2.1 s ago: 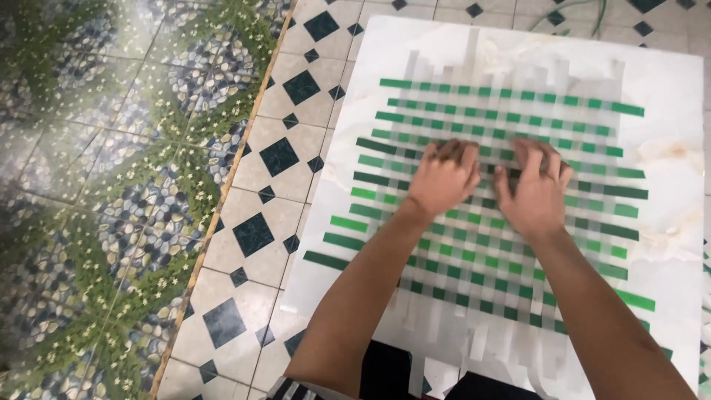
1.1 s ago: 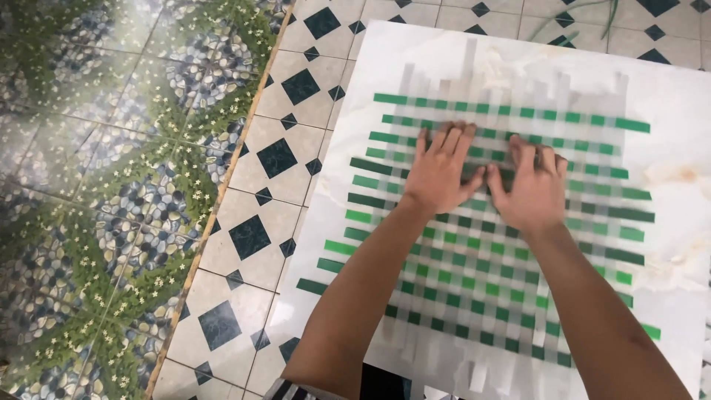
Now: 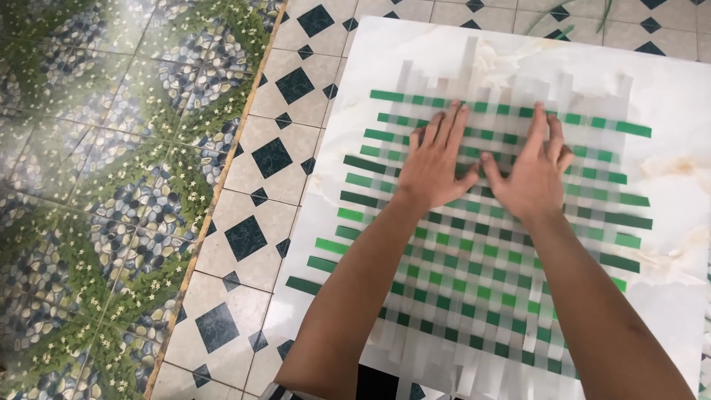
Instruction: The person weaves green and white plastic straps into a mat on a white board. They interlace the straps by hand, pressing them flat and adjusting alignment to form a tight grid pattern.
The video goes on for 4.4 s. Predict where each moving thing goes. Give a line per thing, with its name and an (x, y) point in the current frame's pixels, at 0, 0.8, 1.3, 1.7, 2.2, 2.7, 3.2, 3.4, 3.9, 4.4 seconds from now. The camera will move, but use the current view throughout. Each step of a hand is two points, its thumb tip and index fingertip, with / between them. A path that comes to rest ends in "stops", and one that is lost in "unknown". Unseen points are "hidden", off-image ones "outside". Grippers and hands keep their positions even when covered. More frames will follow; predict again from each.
woven green and white strap mat: (487, 223) (486, 224) (484, 225) (481, 223) (480, 224) (475, 219) (475, 214) (474, 214) (476, 222) (468, 227)
left hand: (475, 166)/(466, 107) (473, 156)/(467, 113) (473, 154)/(460, 113) (476, 151)/(470, 116) (414, 323)/(400, 265) (398, 319)/(397, 252) (396, 314)/(394, 254) (396, 313)/(393, 258) (404, 319)/(394, 261) (391, 346)/(379, 290)
right hand: (487, 156)/(540, 107) (490, 152)/(532, 106) (487, 155)/(526, 115) (539, 140)/(549, 124) (523, 353)/(554, 300) (532, 360)/(542, 299) (541, 364)/(542, 303) (543, 368)/(542, 312) (557, 373)/(553, 320) (480, 339)/(505, 292)

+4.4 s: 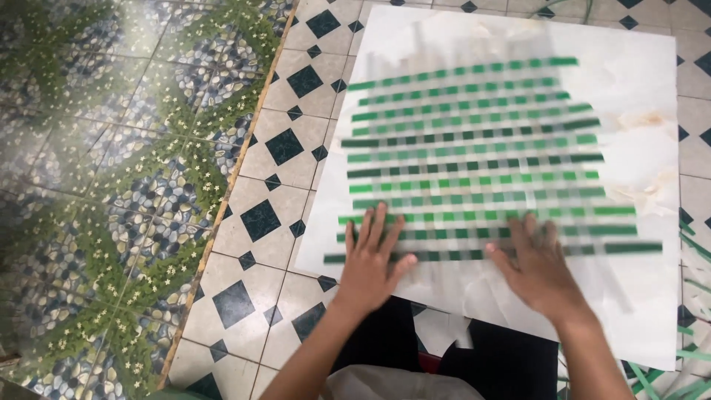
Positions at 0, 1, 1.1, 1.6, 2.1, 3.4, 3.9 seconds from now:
woven green and white strap mat: (475, 167) (489, 149) (483, 155) (473, 181) (472, 171) (470, 180) (470, 180)
left hand: (414, 258)/(403, 215) (431, 239)/(410, 197) (435, 250)/(411, 207) (449, 173)/(425, 135) (456, 161)/(422, 124) (452, 204)/(453, 181) (428, 332)/(431, 326)
right hand: (489, 245)/(508, 217) (474, 223)/(495, 192) (479, 213)/(496, 191) (480, 191)/(517, 158) (481, 173)/(522, 148) (485, 187)/(526, 162) (488, 198)/(518, 170)

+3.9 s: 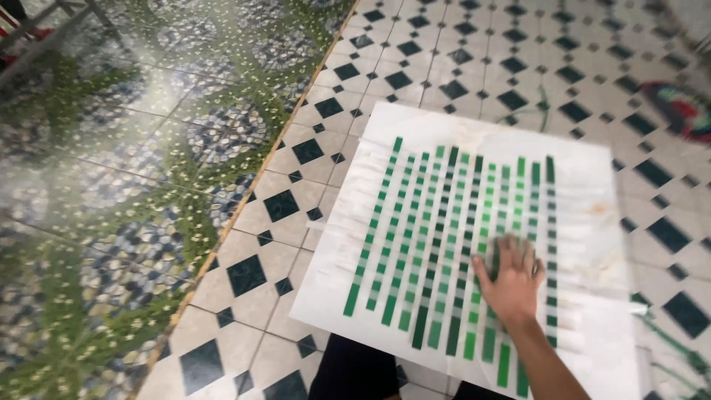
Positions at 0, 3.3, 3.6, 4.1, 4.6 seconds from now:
left hand: (417, 399)/(420, 392) (424, 320)/(425, 314) (437, 287)/(425, 251) stops
right hand: (475, 259)/(498, 238) (485, 290)/(509, 264) (481, 295)/(506, 271) stops

